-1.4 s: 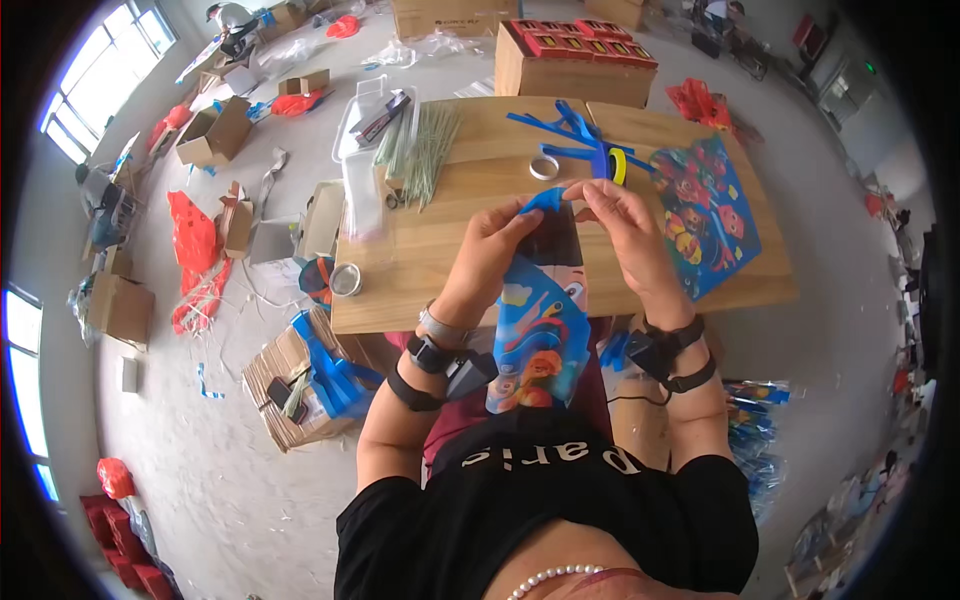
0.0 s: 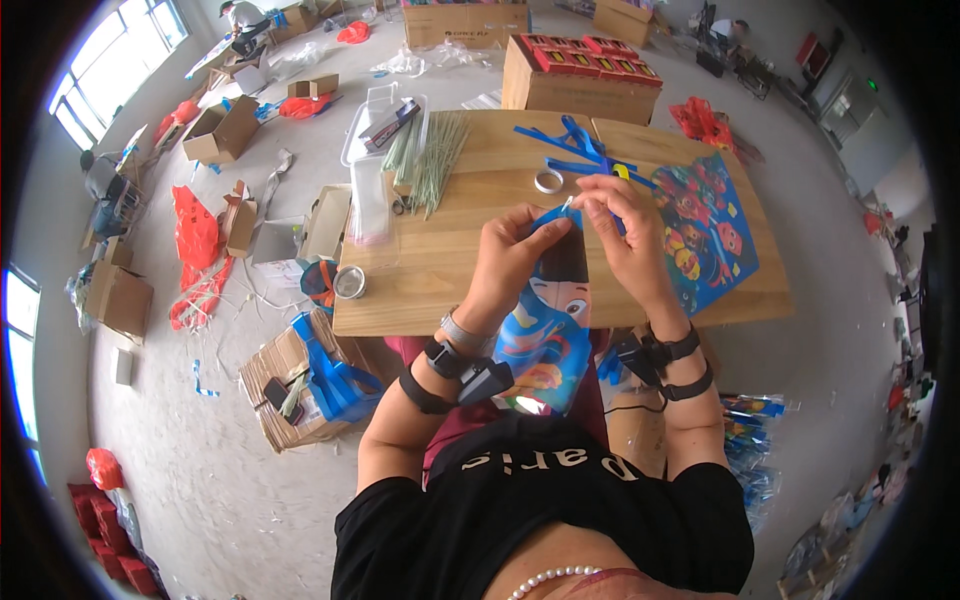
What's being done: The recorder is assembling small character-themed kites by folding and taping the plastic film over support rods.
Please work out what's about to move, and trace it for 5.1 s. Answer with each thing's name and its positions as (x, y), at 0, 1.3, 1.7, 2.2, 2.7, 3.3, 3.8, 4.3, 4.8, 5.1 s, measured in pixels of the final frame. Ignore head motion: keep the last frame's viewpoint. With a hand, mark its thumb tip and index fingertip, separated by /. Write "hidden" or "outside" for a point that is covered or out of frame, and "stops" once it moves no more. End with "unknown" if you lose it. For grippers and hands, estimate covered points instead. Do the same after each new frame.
blue cartoon-printed kite film: (543, 330) (541, 321) (529, 226) (532, 155) (517, 192) (516, 245) stops
left hand: (562, 223)/(560, 229) (559, 225)/(552, 225) (452, 193)/(461, 171) (410, 191)/(418, 159) (433, 240)/(447, 218) (431, 312)/(450, 293) (563, 321)/(568, 292) (443, 326)/(409, 304) (432, 206)/(422, 204) (428, 200)/(422, 202)
right hand: (589, 203)/(580, 193) (573, 201)/(578, 194) (612, 107)/(610, 114) (667, 141)/(655, 137) (631, 236)/(626, 227) (611, 290)/(610, 287) (552, 273)/(549, 255) (556, 288)/(558, 260) stops

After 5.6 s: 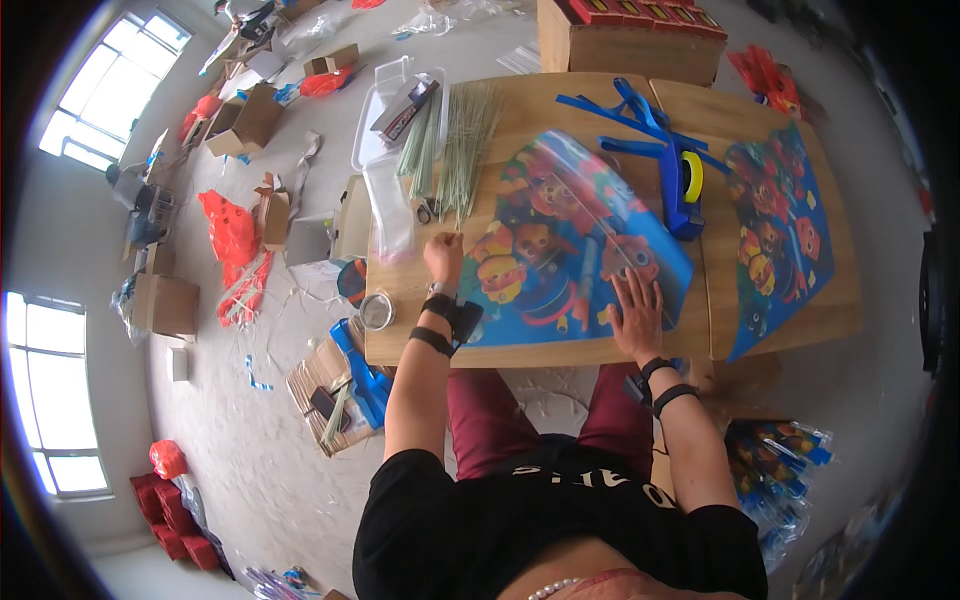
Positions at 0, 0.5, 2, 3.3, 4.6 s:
thin pale support rod: (458, 202) (541, 333) (522, 366) (546, 325) (539, 324)
left hand: (460, 234)/(456, 238) (510, 368)/(506, 364) (530, 365)/(529, 360) (525, 336)/(522, 332) (515, 324)/(520, 320)

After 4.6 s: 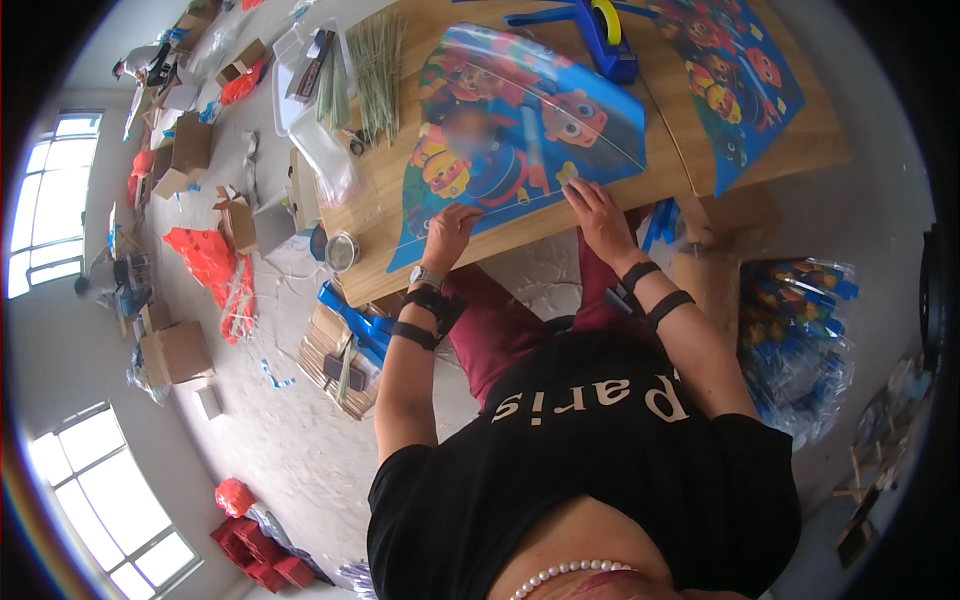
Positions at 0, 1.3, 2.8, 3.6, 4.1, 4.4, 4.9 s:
thin pale support rod: (499, 208) (489, 212) (491, 220) stops
left hand: (476, 218)/(480, 211) (478, 226)/(473, 215) (432, 268)/(408, 251) (420, 274)/(393, 262) stops

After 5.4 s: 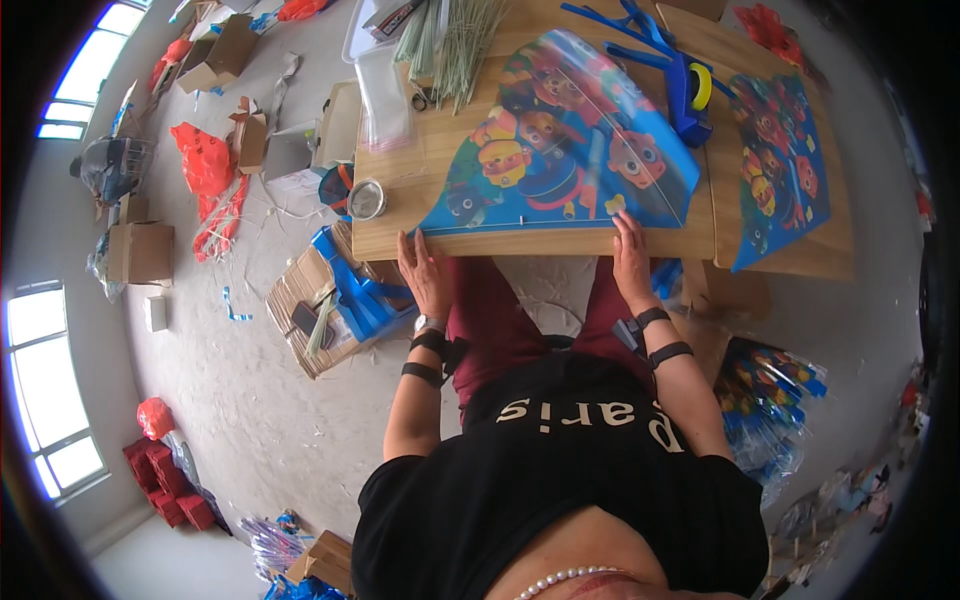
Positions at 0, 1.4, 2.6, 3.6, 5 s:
left hand: (437, 251)/(417, 229) (433, 252)/(419, 231) (433, 253)/(416, 230) (590, 191)/(592, 166) (686, 123)/(685, 132)
right hand: (617, 238)/(617, 217) (614, 242)/(613, 219) (614, 242)/(612, 219) (699, 180)/(705, 169) (679, 322)/(677, 319)

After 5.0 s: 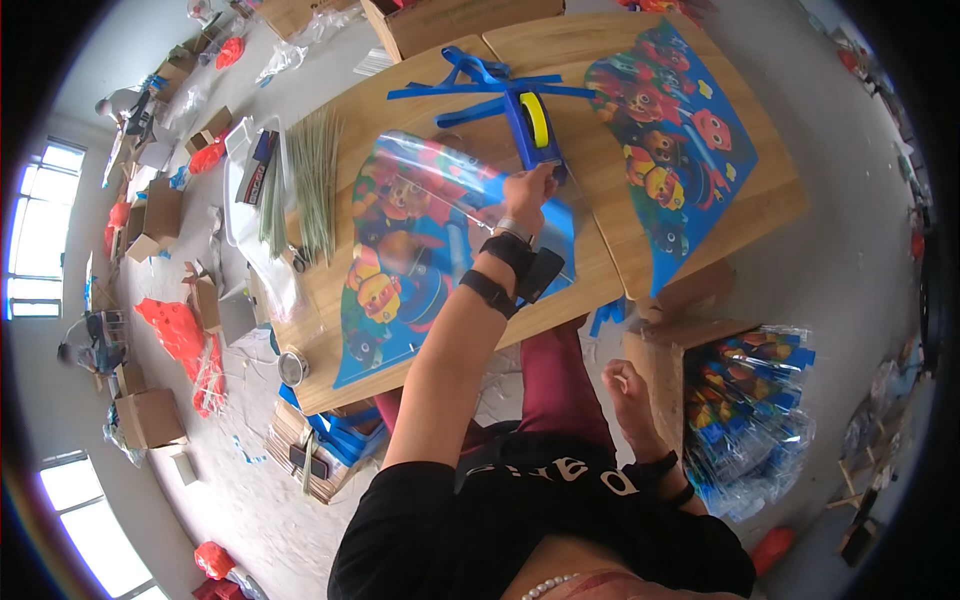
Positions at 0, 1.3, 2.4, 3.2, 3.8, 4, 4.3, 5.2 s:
strip of clear tape: (582, 270) (498, 303) (432, 348) (430, 340) stops
left hand: (545, 162)/(548, 172) (376, 255)/(380, 251) (336, 391)/(337, 386) (343, 378)/(333, 379) stops
right hand: (605, 376)/(604, 372) (599, 358)/(603, 356) (529, 303)/(529, 303) (522, 293)/(523, 274) stops

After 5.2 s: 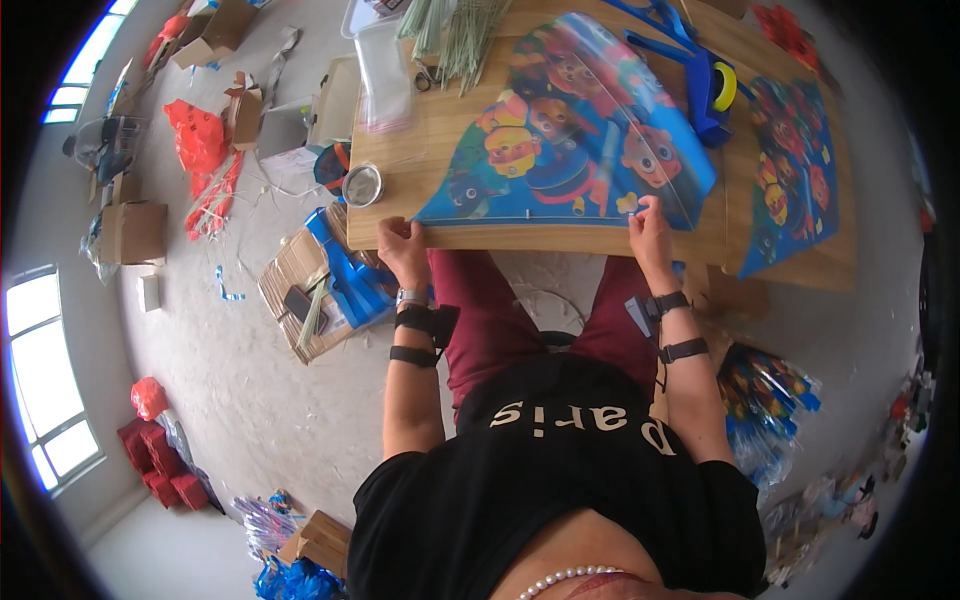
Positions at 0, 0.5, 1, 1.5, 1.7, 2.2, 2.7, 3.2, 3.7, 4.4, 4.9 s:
left hand: (414, 223)/(400, 220) (416, 221)/(402, 219) (431, 237)/(421, 214) (438, 256)/(430, 220) (435, 257)/(428, 220) (433, 252)/(423, 219) (508, 248)/(519, 218) (425, 253)/(435, 223) (460, 250)/(452, 217) (493, 241)/(476, 206) (503, 239)/(488, 202)
right hand: (631, 217)/(641, 201) (631, 217)/(640, 201) (631, 216)/(639, 200) (631, 216)/(641, 200) (628, 215)/(638, 201) (642, 213)/(654, 203) (557, 242)/(544, 219) (639, 245)/(631, 220) (707, 167)/(706, 160) (726, 125)/(722, 128) (723, 155)/(727, 158)

